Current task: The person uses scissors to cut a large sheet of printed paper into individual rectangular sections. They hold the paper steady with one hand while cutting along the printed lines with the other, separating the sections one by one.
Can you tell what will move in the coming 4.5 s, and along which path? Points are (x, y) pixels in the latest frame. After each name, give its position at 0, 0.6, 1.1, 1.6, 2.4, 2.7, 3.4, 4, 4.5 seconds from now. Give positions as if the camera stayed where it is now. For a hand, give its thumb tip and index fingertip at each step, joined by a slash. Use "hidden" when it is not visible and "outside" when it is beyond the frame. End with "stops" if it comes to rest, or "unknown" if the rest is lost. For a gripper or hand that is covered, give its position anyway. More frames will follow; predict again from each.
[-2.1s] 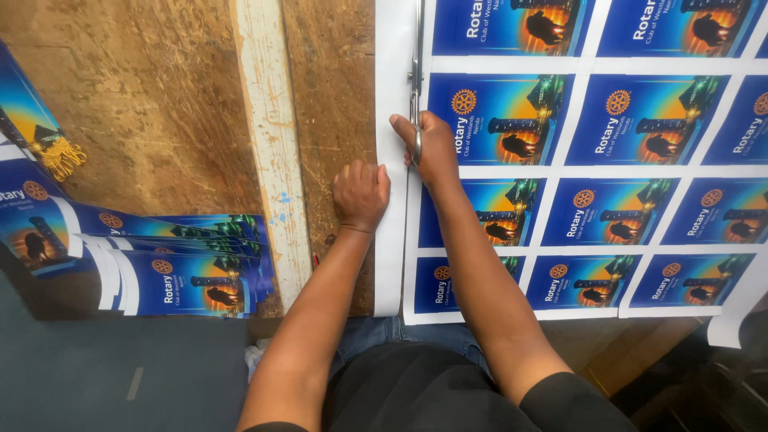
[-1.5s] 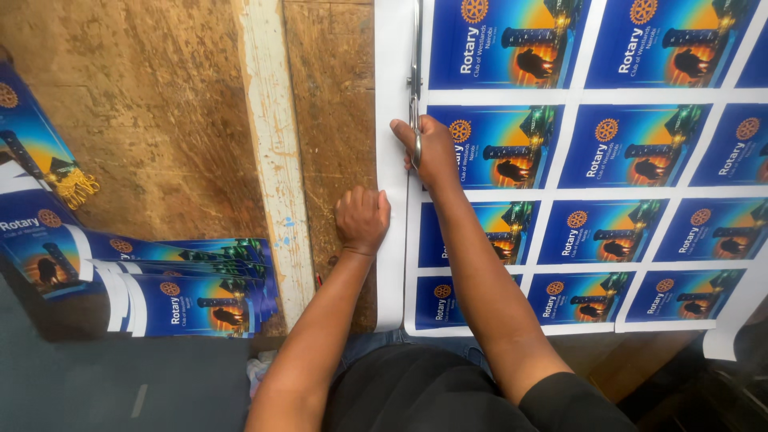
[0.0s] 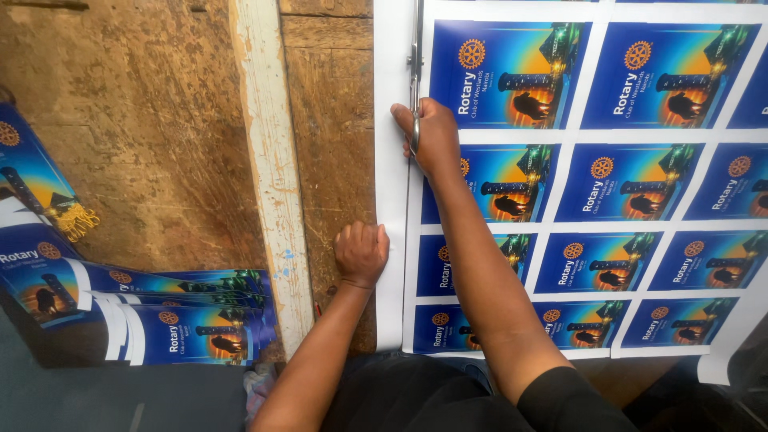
large metal scissors: (415, 66) (419, 46) (419, 47) (419, 135) (484, 395) (519, 382) (528, 399) (518, 389) (509, 345)
large sheet of blue Rotary prints: (610, 162) (610, 162) (610, 162) (610, 162) (610, 162) (610, 162) (610, 162) (547, 234) (549, 249)
left hand: (380, 227)/(374, 238) (381, 225)/(373, 238) (382, 224)/(373, 237) (383, 219)/(378, 230) (361, 263)/(361, 263) (436, 341)/(432, 340) (473, 337)/(475, 333) (487, 342)/(474, 333) (493, 353)/(481, 339)
right hand: (397, 106)/(408, 125) (398, 85)/(415, 104) (401, 88)/(416, 105) (403, 164)/(416, 181) (475, 418)/(479, 423) (509, 410)/(508, 414) (527, 430)/outside (511, 416)/(514, 419) (493, 371)/(494, 374)

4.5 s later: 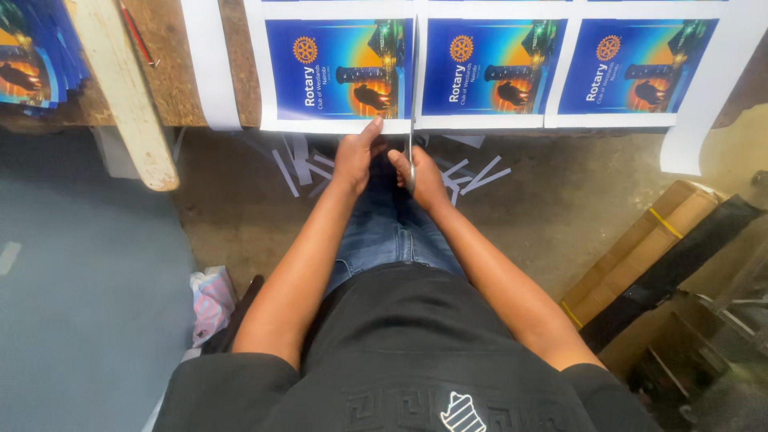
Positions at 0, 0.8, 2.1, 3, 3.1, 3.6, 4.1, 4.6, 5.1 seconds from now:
large metal scissors: (412, 118) (413, 115) (413, 73) (415, 49) (416, 33) (413, 15) outside outside outside
large sheet of blue Rotary prints: (482, 36) (485, 43) (484, 40) (488, 33) (488, 33) (485, 33) (487, 32) (486, 25) (490, 19)
right hand: (390, 149)/(398, 165) (389, 151)/(404, 169) (383, 104)/(404, 128) (385, 77)/(409, 104) (385, 64)/(408, 95) (387, 50)/(412, 75) (386, 23)/(408, 50) outside/(408, 25) outside/(411, 5)

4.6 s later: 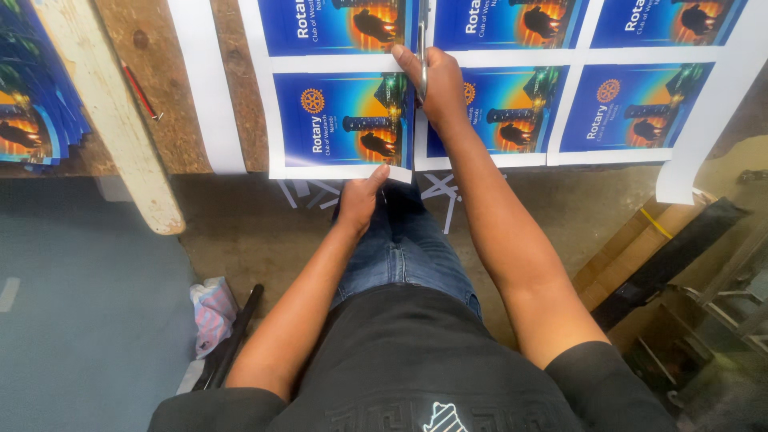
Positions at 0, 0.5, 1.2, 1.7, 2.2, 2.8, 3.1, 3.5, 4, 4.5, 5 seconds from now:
large metal scissors: (424, 26) (424, 6) outside outside outside outside outside outside outside outside outside
large sheet of blue Rotary prints: (490, 55) (494, 47) (498, 40) (499, 36) (510, 20) outside outside outside outside outside outside
left hand: (385, 166)/(386, 163) (385, 168)/(387, 166) (384, 169)/(387, 167) (385, 172)/(395, 176) outside outside outside stops
right hand: (395, 51)/(418, 75) (396, 30)/(422, 57) outside/(422, 28) outside/(425, 27) (398, 1)/(428, 30) outside/(428, 19) outside/(419, 12) outside/(419, 18) outside outside outside

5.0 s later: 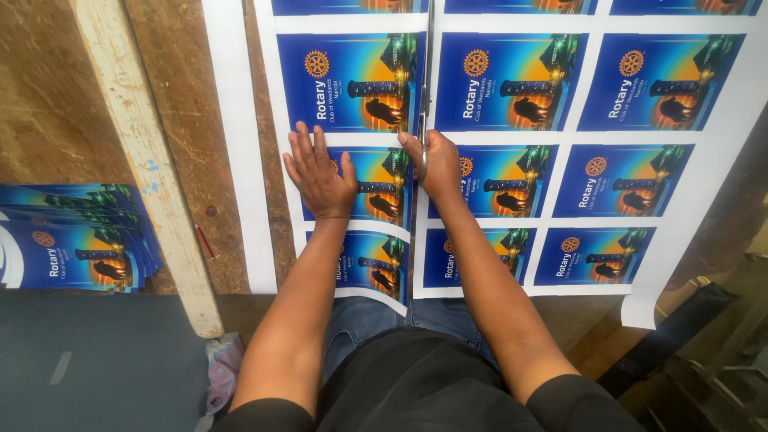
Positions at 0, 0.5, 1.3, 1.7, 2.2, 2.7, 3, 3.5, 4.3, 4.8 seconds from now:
large metal scissors: (425, 101) (427, 78) (429, 50) (430, 27) (430, 15) outside outside outside outside outside
large sheet of blue Rotary prints: (499, 132) (501, 132) (505, 125) (508, 123) (509, 120) (509, 113) (512, 110) (507, 102) stops
right hand: (399, 131)/(413, 155) (403, 106)/(415, 134) (404, 81)/(418, 109) (404, 57)/(417, 90) (404, 49)/(419, 80) (402, 28)/(419, 62) (405, 2)/(426, 38) outside/(424, 24) outside outside

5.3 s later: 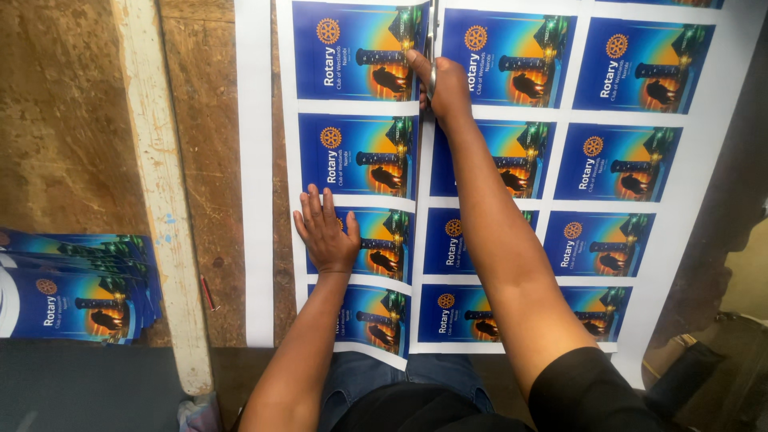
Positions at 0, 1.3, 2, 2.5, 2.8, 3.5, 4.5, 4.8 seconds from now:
large metal scissors: (433, 31) (509, 395) (533, 409) (512, 360) (516, 340) (515, 339) (521, 330) (522, 331)
large sheet of blue Rotary prints: (494, 175) (478, 263) (471, 284) (470, 282) (471, 282) (471, 285) (469, 282) (466, 279)
left hand: (349, 213)/(326, 190) (405, 321)/(403, 322) (494, 341)/(486, 331) (494, 339)/(483, 330) (495, 343)/(488, 334) (496, 345)/(491, 339) (494, 344)/(490, 339) (491, 342)/(487, 338)
right hand: (408, 52)/(425, 80) (490, 416)/(491, 428) outside (501, 388)/(501, 392) (499, 369)/(500, 373) (497, 366)/(503, 378) (500, 355)/(509, 366) (499, 355)/(510, 368)

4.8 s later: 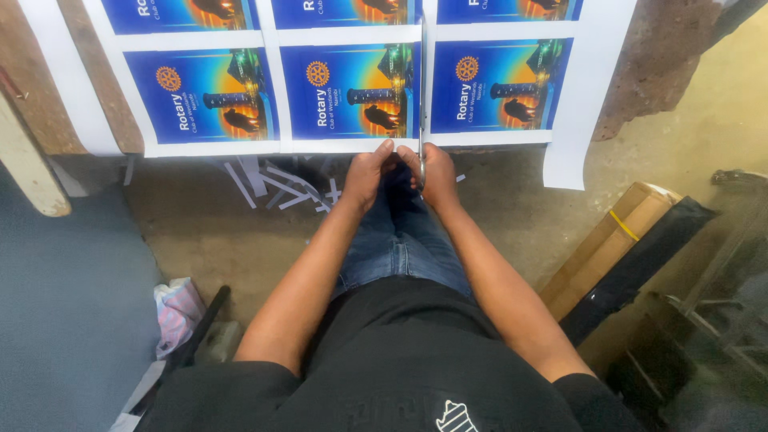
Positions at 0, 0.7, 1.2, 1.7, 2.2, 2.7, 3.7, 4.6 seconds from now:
large metal scissors: (422, 114) (421, 93) (423, 66) (424, 45) (424, 35) (423, 11) outside outside
large sheet of blue Rotary prints: (350, 50) (350, 45) (348, 39) (350, 39) (349, 37) (348, 36) (346, 28) (343, 22)
right hand: (394, 145)/(413, 167) (392, 123)/(412, 147) (395, 94)/(414, 123) (388, 74)/(411, 106) (387, 66)/(412, 100) (397, 49)/(409, 70) outside/(430, 21) outside/(424, 1)

